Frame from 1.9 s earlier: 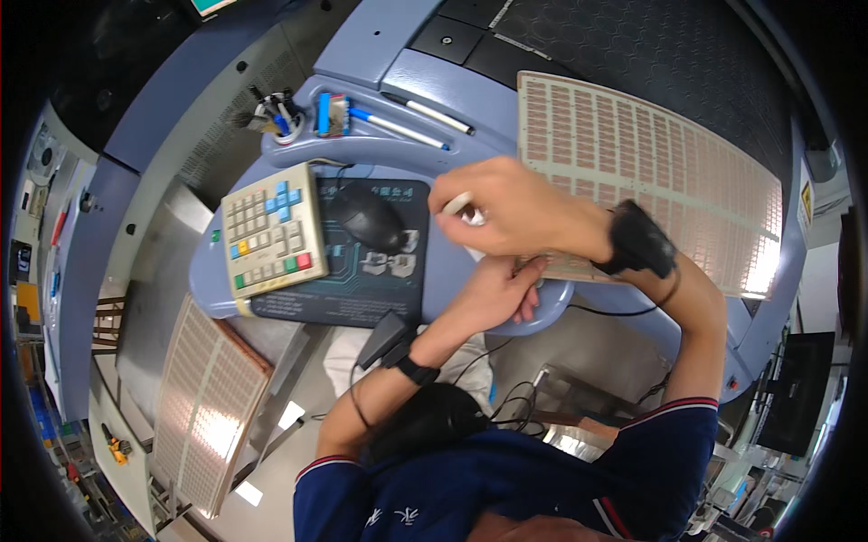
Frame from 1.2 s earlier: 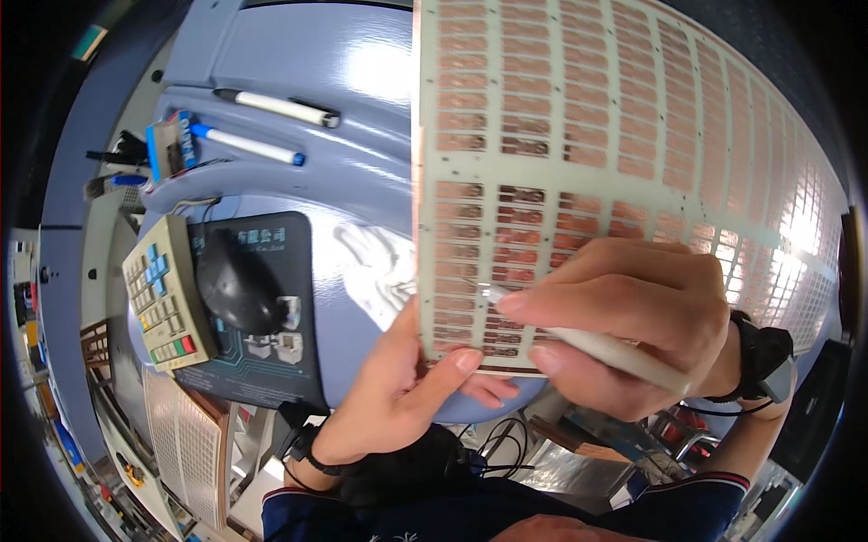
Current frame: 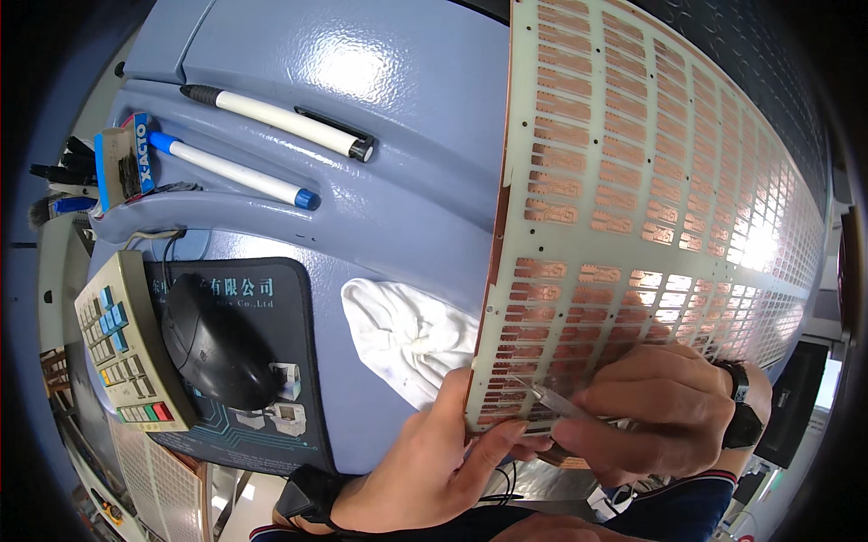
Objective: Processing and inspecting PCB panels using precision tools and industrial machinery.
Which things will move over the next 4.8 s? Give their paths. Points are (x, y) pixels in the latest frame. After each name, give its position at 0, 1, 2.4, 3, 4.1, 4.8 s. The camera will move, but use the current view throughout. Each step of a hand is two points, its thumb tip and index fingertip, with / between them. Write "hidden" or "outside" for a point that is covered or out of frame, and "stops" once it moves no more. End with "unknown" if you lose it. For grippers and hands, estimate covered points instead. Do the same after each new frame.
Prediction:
white-handled precision knife: (576, 413) (560, 412) (546, 411) (546, 410) (549, 417) (553, 407)
left hand: (515, 419)/(502, 373) (514, 424)/(491, 383) (513, 432)/(492, 357) (512, 431)/(493, 357) (509, 426)/(491, 389) (511, 428)/(491, 360)
right hand: (574, 433)/(568, 416) (553, 430)/(557, 414) (553, 419)/(545, 416) (556, 422)/(544, 417) (571, 439)/(554, 415) (570, 419)/(551, 420)

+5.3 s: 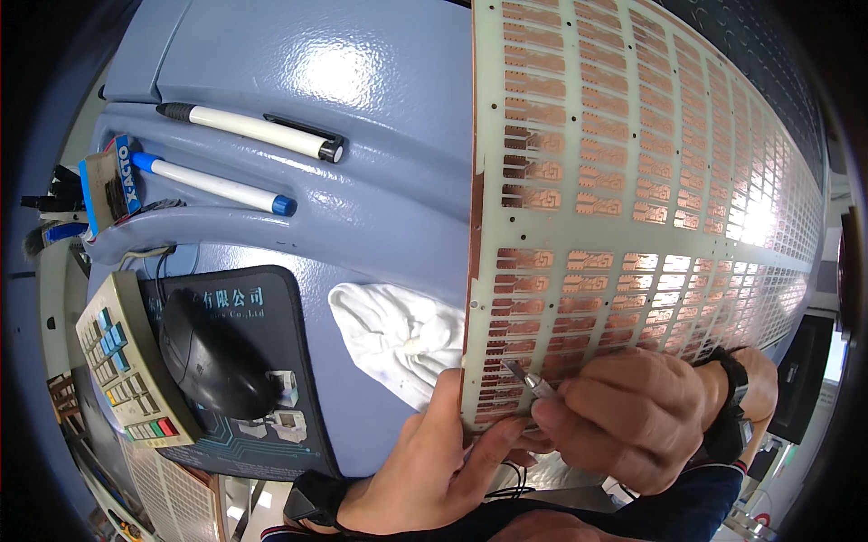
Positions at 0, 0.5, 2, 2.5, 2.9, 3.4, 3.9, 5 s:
white-handled precision knife: (553, 398) (558, 420) (549, 416) (548, 416) (544, 409) (543, 410) (544, 420) hidden
left hand: (513, 426)/(496, 355) (508, 421)/(487, 384) (512, 420)/(492, 381) (518, 429)/(493, 353) (514, 421)/(492, 380) stops
right hand: (560, 412)/(551, 402) (553, 460)/(543, 433) (549, 442)/(548, 429) (557, 431)/(544, 426) (550, 432)/(543, 416) (553, 431)/(547, 407) (560, 440)/(545, 422) unknown

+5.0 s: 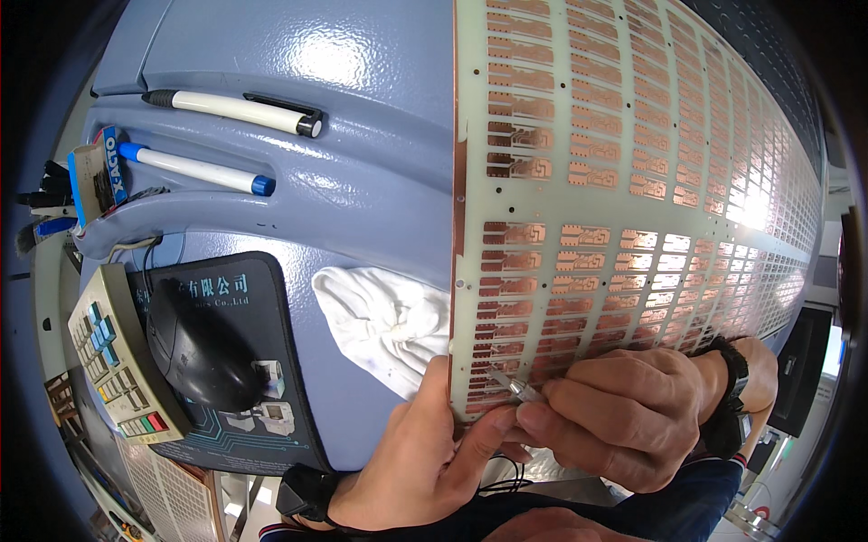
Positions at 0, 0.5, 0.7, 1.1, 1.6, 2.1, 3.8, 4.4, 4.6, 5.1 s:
white-handled precision knife: hidden (537, 396) (535, 397) (536, 401) (539, 401) (543, 416) (533, 415) (528, 409) (526, 406) (533, 409)

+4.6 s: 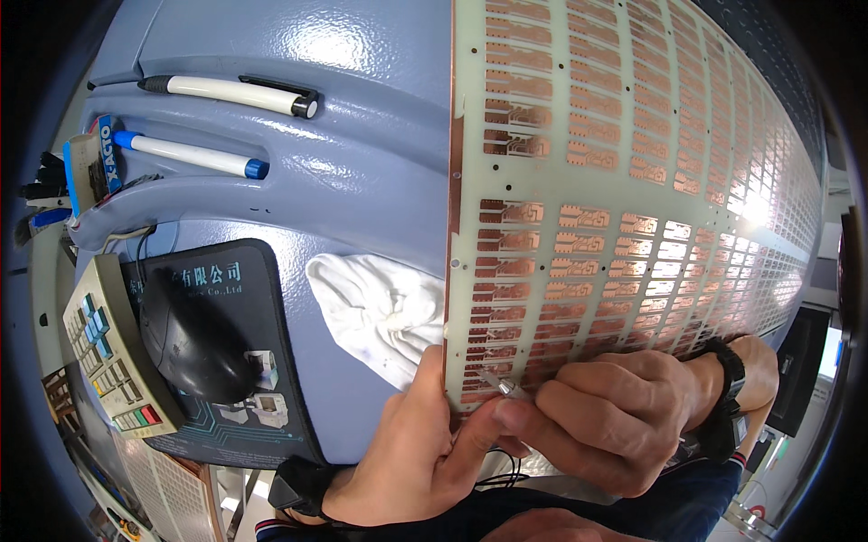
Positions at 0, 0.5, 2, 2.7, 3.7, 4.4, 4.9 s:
white-handled precision knife: (525, 398) (532, 402) (521, 408) (522, 413) (519, 420) (532, 410) (523, 407)
left hand: (507, 402)/(485, 354) (503, 405)/(487, 350) (503, 417)/(472, 348) (504, 417)/(476, 348) (509, 427)/(470, 348) (510, 414)/(480, 344) (505, 411)/(475, 345)
right hand: (521, 415)/(513, 403) (565, 429)/(530, 410) (507, 430)/(507, 413) (513, 429)/(510, 423) (523, 437)/(515, 430) (523, 425)/(518, 421) (533, 421)/(519, 419)

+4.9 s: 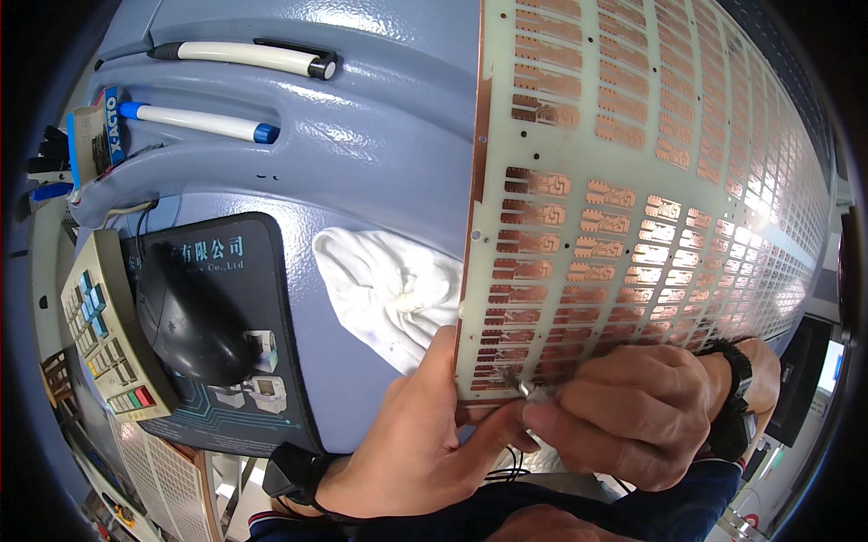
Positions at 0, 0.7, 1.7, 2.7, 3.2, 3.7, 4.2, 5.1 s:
copper-patterned PCB panel: (666, 180) (699, 203) (755, 217) (789, 186) (328, 496) (450, 268) (658, 348) (620, 494)
white-handled precision knife: (544, 398) (652, 397) (576, 407) hidden hidden hidden hidden (285, 306)
left hand: (523, 402)/(493, 330) (518, 388)/(519, 327) (517, 376)/(516, 314) unknown
right hand: (553, 414)/(541, 411) (615, 446)/(645, 397) (603, 404)/(618, 401) (490, 343)/(505, 304) outside outside outside/(475, 536) (606, 498)/(603, 496)

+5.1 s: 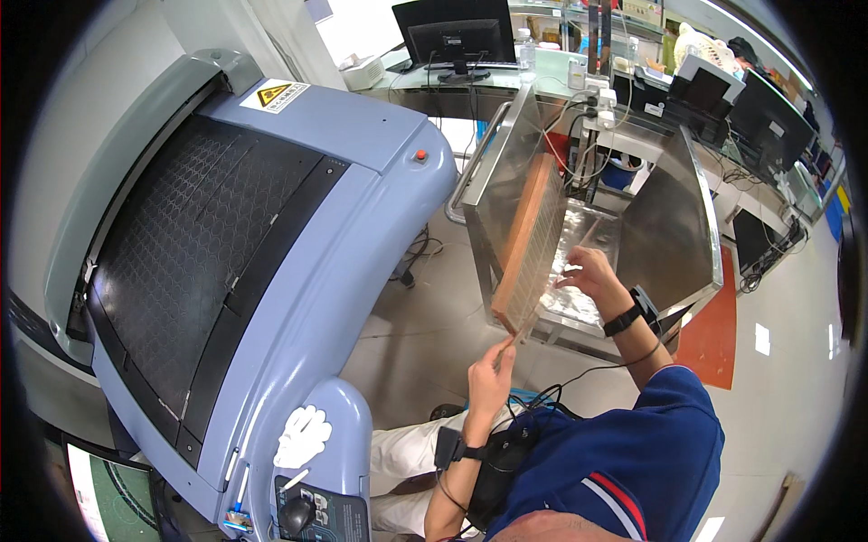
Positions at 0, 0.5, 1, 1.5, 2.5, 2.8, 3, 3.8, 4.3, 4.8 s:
copper-patterned PCB panel: outside outside outside outside outside outside (253, 537) (203, 267) (180, 309) (180, 307)
left hand: (508, 347)/(507, 343) (418, 439)/(415, 429) outside/(426, 538) outside outside unknown
right hand: (569, 253)/(567, 256) (531, 247)/(527, 240) (520, 250)/(522, 244) (409, 507)/(393, 514) outside outside (321, 410)/(316, 407) (258, 170)/(255, 155) (224, 351)/(212, 316) (274, 381)/(250, 358)

